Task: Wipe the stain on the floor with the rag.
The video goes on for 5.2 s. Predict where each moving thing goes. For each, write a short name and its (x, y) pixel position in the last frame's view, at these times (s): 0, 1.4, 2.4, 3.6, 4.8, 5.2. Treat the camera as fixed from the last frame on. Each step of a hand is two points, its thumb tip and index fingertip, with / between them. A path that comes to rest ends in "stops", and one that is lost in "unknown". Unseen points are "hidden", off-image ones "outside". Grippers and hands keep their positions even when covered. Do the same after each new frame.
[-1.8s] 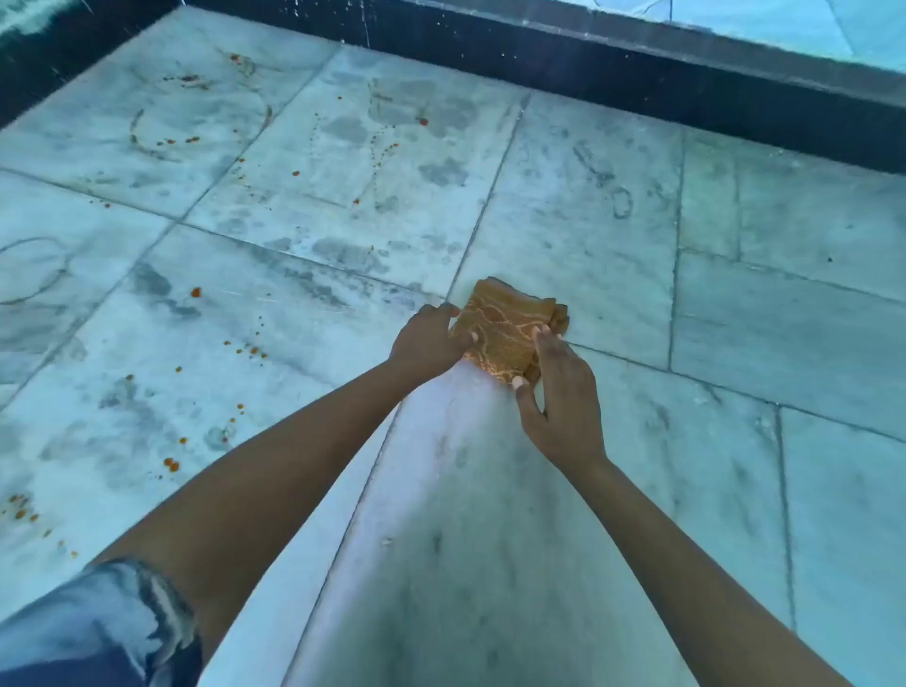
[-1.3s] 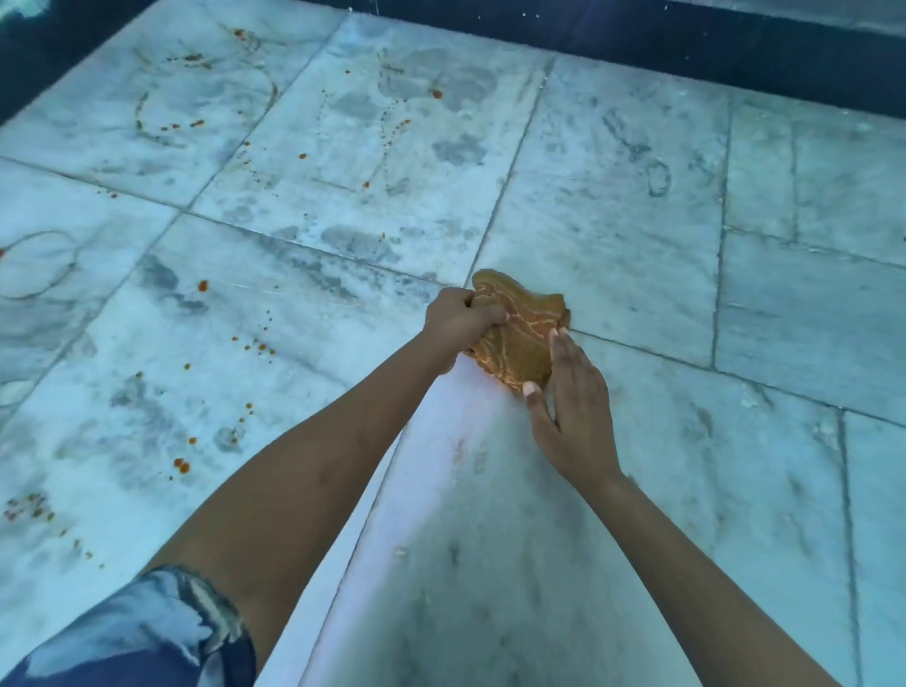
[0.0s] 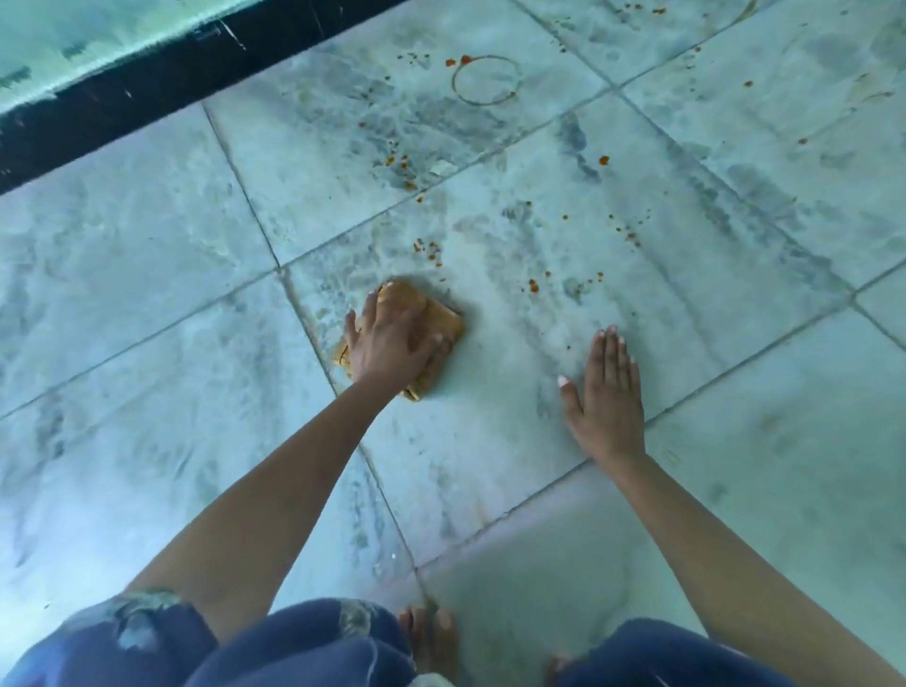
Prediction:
orange-brown folded rag: (403, 336) (509, 371) (552, 393) (574, 279) (486, 323) (445, 339)
left hand: (436, 334)/(418, 302) (540, 391)/(549, 348) (572, 431)/(603, 396) (609, 300)/(614, 258) (524, 340)/(533, 304) (479, 351)/(488, 320)
right hand: (564, 375)/(600, 339) (640, 379)/(679, 356) (687, 386)/(715, 363) (681, 383)/(713, 363) (631, 363)/(660, 338) (564, 307)/(586, 288)

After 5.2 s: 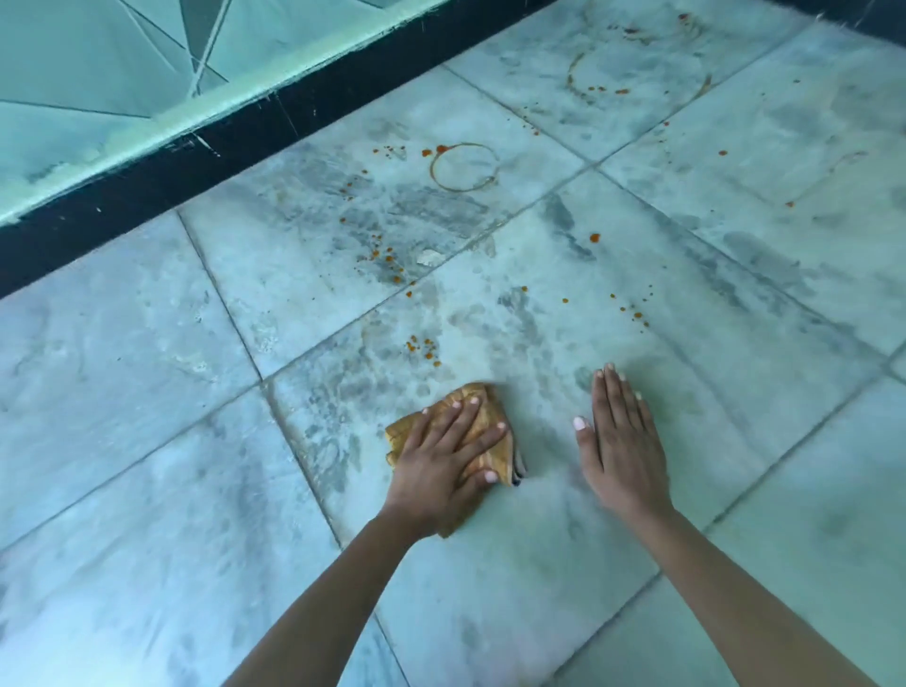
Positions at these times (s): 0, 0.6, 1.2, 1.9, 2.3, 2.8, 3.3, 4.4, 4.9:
orange-brown folded rag: (453, 453) (423, 406) (392, 388) (421, 302) (423, 313) (377, 341) (419, 332) (498, 282) (536, 277)
left hand: (494, 466)/(498, 424) (464, 412)/(465, 376) (434, 387)/(420, 348) (457, 298)/(444, 270) (464, 309)/(449, 279) (417, 332)/(402, 304) (457, 320)/(436, 300) (533, 280)/(523, 253) (567, 289)/(566, 262)
right hand: (582, 408)/(600, 378) (543, 411)/(563, 374) (544, 412)/(564, 373) (542, 412)/(563, 371) (542, 413)/(563, 372) (540, 413)/(562, 372) (607, 397)/(628, 359) (660, 369)/(696, 342) (661, 371)/(707, 347)

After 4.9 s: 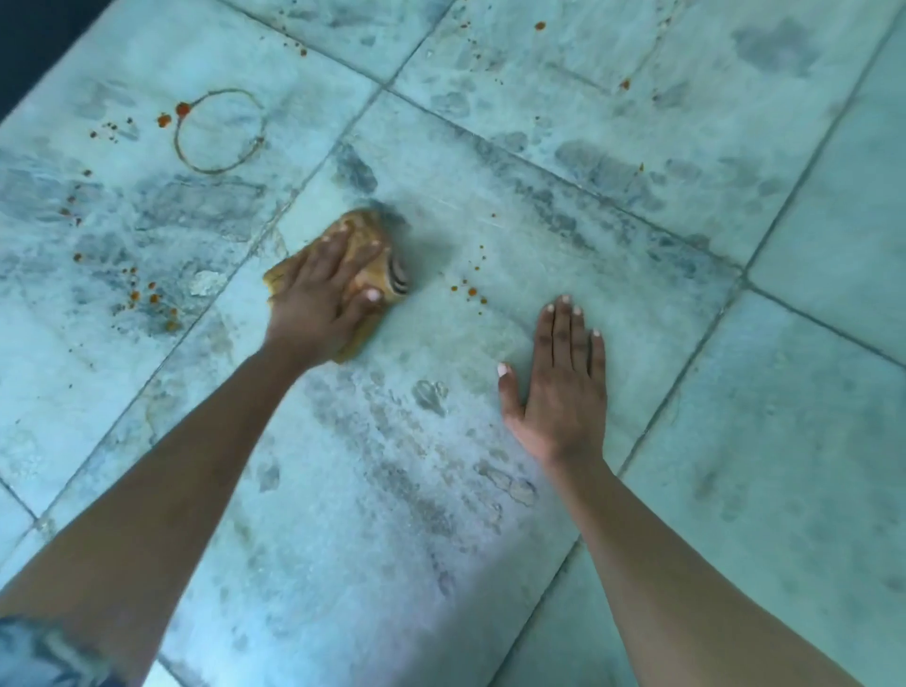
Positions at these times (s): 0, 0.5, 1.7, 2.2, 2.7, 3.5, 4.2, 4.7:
orange-brown folded rag: (337, 280) (399, 262) (423, 200) (399, 247) (337, 238) (522, 227) (404, 354) (351, 203)
left hand: (376, 288)/(375, 242) (440, 284)/(439, 238) (468, 209)/(466, 168) (449, 253)/(440, 211) (379, 231)/(360, 195) (569, 257)/(569, 206) (438, 373)/(443, 335) (268, 126)/(372, 144)
right hand: (510, 359)/(558, 308) (509, 360)/(556, 310) (508, 361)/(565, 308) (509, 359)/(565, 306) (509, 358)/(565, 308) (510, 359)/(569, 312) (513, 362)/(567, 307) (534, 185)/(578, 76)

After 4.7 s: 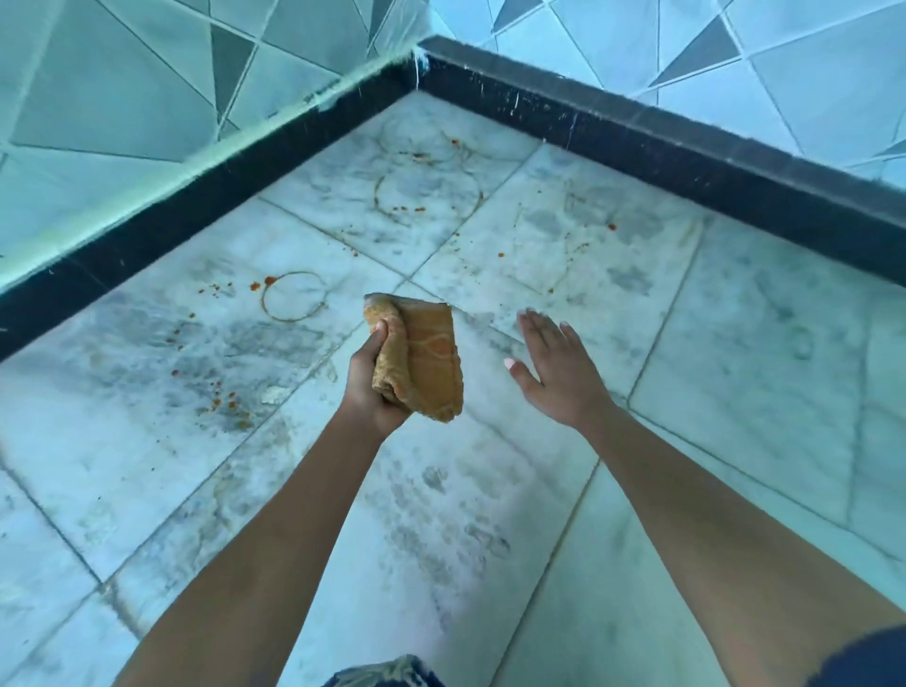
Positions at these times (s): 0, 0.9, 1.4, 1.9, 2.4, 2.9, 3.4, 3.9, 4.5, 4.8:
orange-brown folded rag: (416, 356) (486, 277) (488, 300) (468, 312) (502, 310) (519, 302) (533, 287) (502, 294) (470, 278) (448, 295)
left hand: (386, 322)/(428, 329) (476, 251)/(486, 263) (517, 292)/(498, 285) (498, 306)/(480, 288) (532, 309)/(517, 289) (547, 305)/(536, 282) (560, 286)/(550, 270) (531, 294)/(519, 274) (498, 276)/(488, 257) (474, 291)/(459, 274)
right hand: (505, 354)/(521, 308) (590, 301)/(589, 277) (587, 319)/(594, 297) (604, 330)/(612, 308) (610, 333)/(621, 309) (611, 334)/(622, 309) (611, 335)/(621, 310) (611, 335)/(621, 311) (564, 311)/(577, 289) (564, 312)/(577, 289)

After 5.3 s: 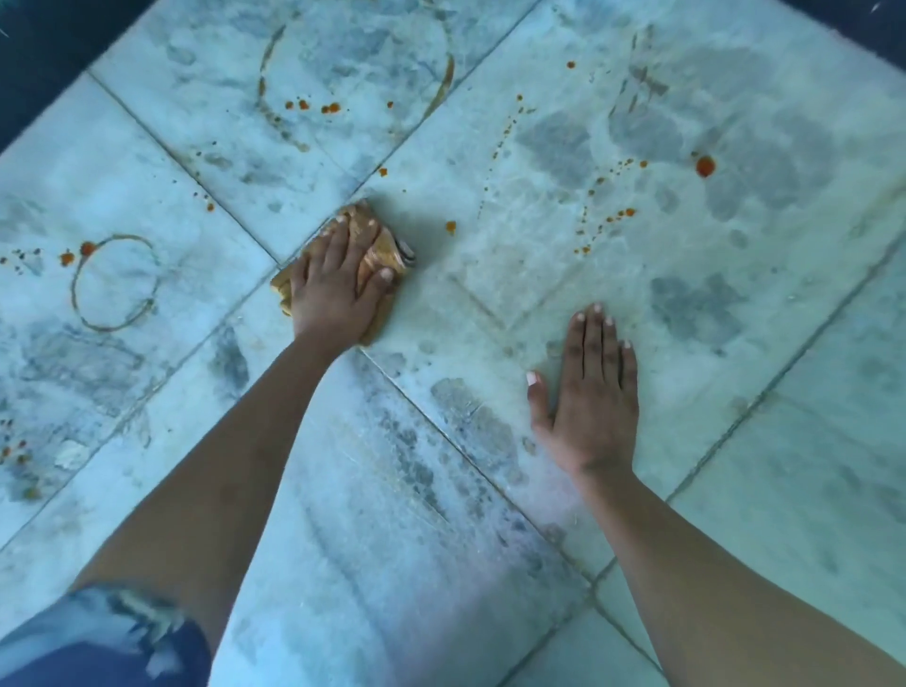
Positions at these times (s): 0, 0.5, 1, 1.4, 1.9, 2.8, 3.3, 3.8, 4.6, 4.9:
orange-brown folded rag: (341, 271) (371, 253) (391, 263) (461, 273) (498, 271) (522, 116) (518, 87) (534, 53) (640, 122) (663, 61)
left hand: (387, 267)/(370, 223) (413, 253)/(403, 211) (436, 269)/(428, 224) (504, 299)/(508, 245) (546, 296)/(549, 241) (571, 120)/(564, 78) (566, 78)/(540, 35) (582, 43)/(562, 2) (675, 152)/(689, 114) (717, 69)/(716, 31)
right hand: (538, 370)/(586, 317) (539, 368)/(587, 318) (538, 366)/(585, 317) (539, 368)/(585, 319) (559, 360)/(600, 311) (649, 300)/(708, 259) stops

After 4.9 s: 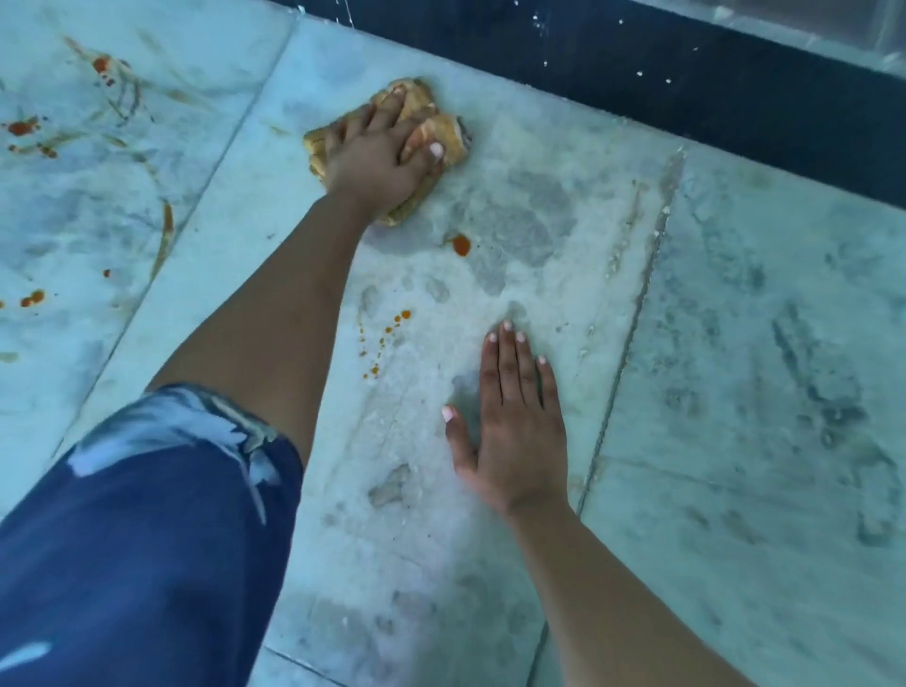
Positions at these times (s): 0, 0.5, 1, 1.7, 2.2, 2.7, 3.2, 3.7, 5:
orange-brown folded rag: (388, 149) (413, 197) (407, 192) (373, 331) (358, 373) (372, 345) (397, 357) (393, 189) outside
left hand: (437, 148)/(426, 109) (461, 209)/(468, 165) (457, 201)/(457, 151) (409, 349)/(422, 301) (407, 405)/(406, 340) (423, 362)/(413, 298) (450, 379)/(443, 319) (437, 189)/(415, 148) outside
right hand: (454, 403)/(499, 338) (455, 401)/(505, 336) (456, 402)/(504, 335) (453, 401)/(504, 332) (456, 401)/(503, 331) (456, 401)/(505, 332) (524, 396)/(561, 323) (527, 390)/(560, 328) outside

